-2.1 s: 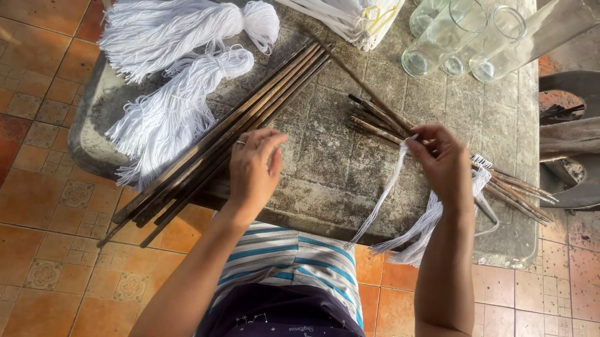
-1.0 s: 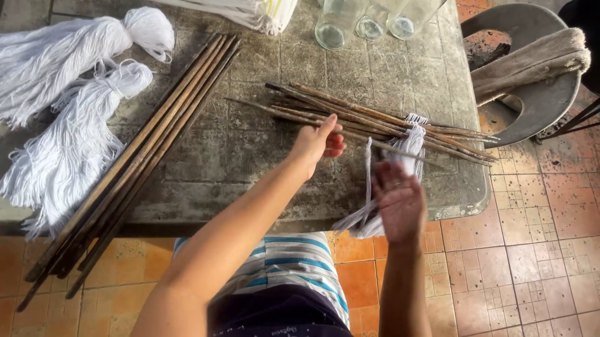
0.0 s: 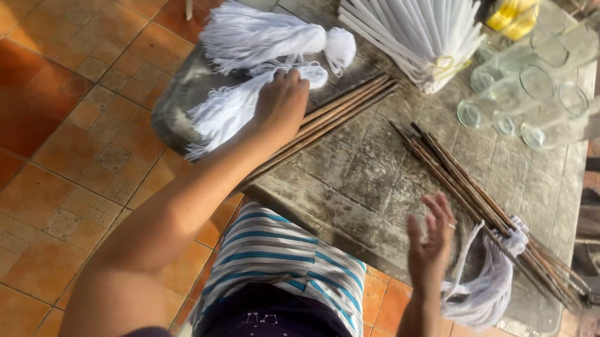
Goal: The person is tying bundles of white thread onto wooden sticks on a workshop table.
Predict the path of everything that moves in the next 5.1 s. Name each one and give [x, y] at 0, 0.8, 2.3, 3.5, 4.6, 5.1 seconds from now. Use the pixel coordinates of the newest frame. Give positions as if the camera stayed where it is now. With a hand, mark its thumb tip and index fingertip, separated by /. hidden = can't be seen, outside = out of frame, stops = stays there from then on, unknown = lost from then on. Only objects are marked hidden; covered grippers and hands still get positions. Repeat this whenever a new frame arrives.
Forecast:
knotted bundle of white thread: [246, 105] [380, 143] [339, 170] [329, 168] stops
white thread strand: hidden hidden [462, 221] hidden [426, 220] [409, 217]
left hand: [293, 97]/[301, 94] [387, 159]/[405, 91] [453, 214]/[456, 218] [405, 184]/[411, 181] [390, 201]/[385, 199] [408, 222]/[402, 224]
right hand: [412, 217]/[423, 199] [433, 144]/[442, 128] [403, 211]/[421, 196] unknown

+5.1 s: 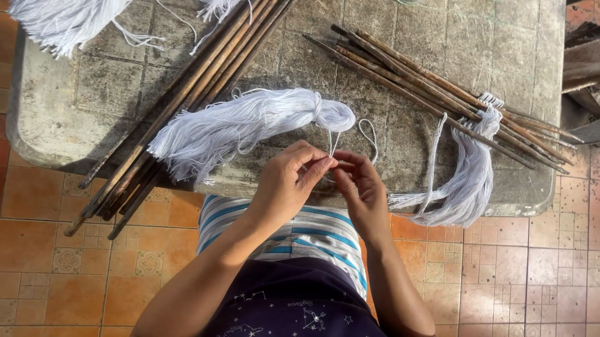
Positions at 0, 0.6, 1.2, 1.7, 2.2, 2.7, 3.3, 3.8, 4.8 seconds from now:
white thread strand: [335, 153] [339, 164] [351, 147] [310, 157] [297, 158] [315, 183] [314, 154] [343, 161] [327, 158]
left hand: [331, 161]/[329, 163] [337, 173]/[331, 177] [289, 152]/[287, 160] [292, 159]/[293, 161] [291, 163]/[292, 161] [331, 187]/[337, 180] [335, 188]/[334, 189] [333, 156]/[333, 155] [314, 142]/[315, 146]
right hand: [334, 170]/[331, 156] [340, 157]/[324, 155] [420, 133]/[418, 133] [325, 157]/[325, 152] [304, 159]/[298, 152] [336, 183]/[340, 179] [352, 152]/[357, 153] [342, 169]/[347, 168] [342, 161]/[331, 160]

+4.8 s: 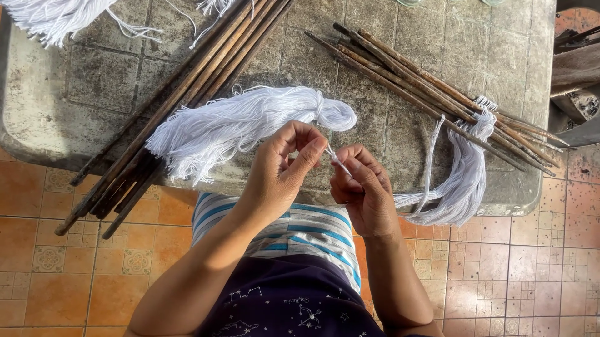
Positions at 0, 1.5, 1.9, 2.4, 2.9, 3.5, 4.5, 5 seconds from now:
white thread strand: [335, 157] [327, 158] [333, 166] [365, 164] [358, 165] [355, 153] hidden hidden
white thread strand: hidden hidden hidden hidden hidden [338, 119] [392, 133] [382, 150]
left hand: [323, 141]/[323, 146] [324, 156]/[319, 158] [325, 155]/[321, 160] [341, 123]/[336, 118] [341, 119]/[335, 120] [333, 114]/[330, 120] [324, 117]/[322, 120] [359, 155]/[387, 149]
right hand: [349, 161]/[337, 160] [328, 164]/[325, 162] [334, 172]/[335, 197] [372, 130]/[368, 127] [353, 124]/[359, 125] [338, 123]/[345, 124] [430, 156]/[436, 163] [398, 136]/[403, 143]

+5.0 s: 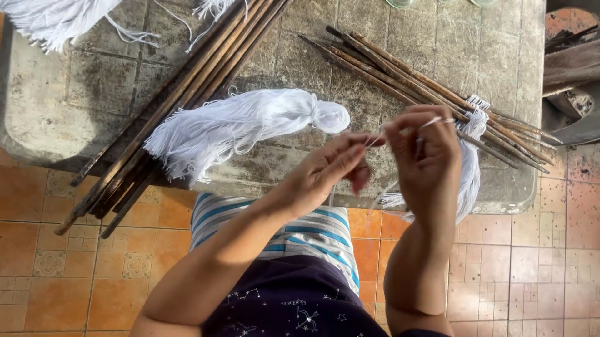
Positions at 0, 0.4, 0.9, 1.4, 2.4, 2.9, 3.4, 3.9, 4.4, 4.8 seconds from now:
white thread strand: [373, 142] [335, 143] [347, 153] [339, 145] [333, 162] [329, 165] [346, 148] [347, 165] [334, 189] [320, 190]
left hand: [350, 147]/[379, 142] [294, 131]/[306, 129] [301, 132]/[302, 133] [330, 147]/[333, 156] [333, 160]/[327, 155] [329, 150]/[326, 153] [276, 158]/[282, 169] [331, 171]/[331, 162] [355, 198]/[355, 197] [346, 171]/[355, 164]
right hand: [388, 129]/[393, 136] [460, 133]/[450, 143] [348, 145]/[347, 152] [338, 164]/[330, 158] [324, 168]/[322, 166] [317, 175]/[317, 173] [429, 138]/[417, 139] [332, 175]/[337, 159] [352, 187]/[351, 181] [353, 172]/[358, 170]

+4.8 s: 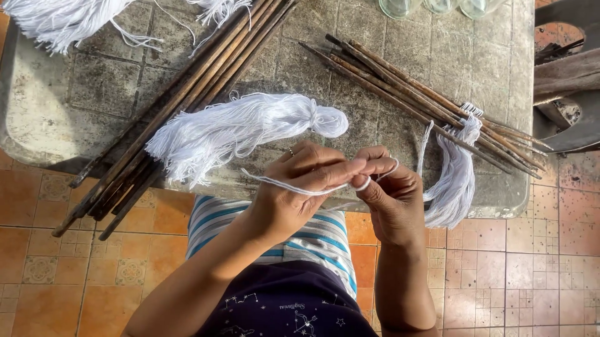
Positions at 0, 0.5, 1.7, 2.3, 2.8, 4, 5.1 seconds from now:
white thread strand: [319, 192] [350, 173] [330, 172] [328, 171] [339, 180] [351, 177] hidden
white thread strand: hidden hidden hidden hidden hidden [337, 127] [343, 139]
left hand: [344, 173]/[354, 166] [345, 167]/[340, 166] [321, 160]/[320, 166] [321, 164]/[322, 169] [336, 173]/[331, 170] [315, 127]/[317, 116] [310, 158]/[323, 155]
right hand: [351, 175]/[355, 173] [340, 173]/[345, 171] [343, 174]/[333, 175] [346, 172]/[331, 180] [329, 192]/[329, 208] [345, 128]/[345, 129] [369, 164]/[379, 149]

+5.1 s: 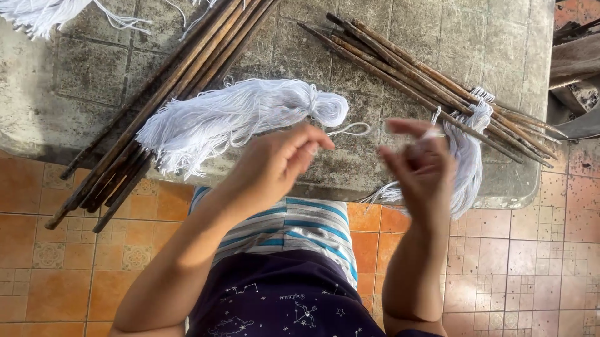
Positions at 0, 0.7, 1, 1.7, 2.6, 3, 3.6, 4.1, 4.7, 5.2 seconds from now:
white thread strand: [345, 130] [339, 143] [339, 146] [339, 153] [332, 155] [339, 154] [350, 144] [337, 140] [317, 152] [319, 164]
left hand: [309, 150]/[323, 146] [325, 141]/[331, 151] [329, 162]/[327, 167] [336, 164]/[326, 160] [321, 164]/[318, 165] [329, 161]/[329, 148] [279, 138]/[274, 142] [277, 119]/[271, 116] [308, 157]/[303, 149] [312, 170]/[302, 161]
right hand: [373, 155]/[383, 139] [313, 173]/[314, 173] [339, 153]/[322, 149] [343, 152]/[327, 144] [324, 175]/[317, 183] [328, 163]/[322, 159] [450, 137]/[440, 135] [410, 142]/[400, 143] [315, 155]/[320, 147] [333, 173]/[334, 166]

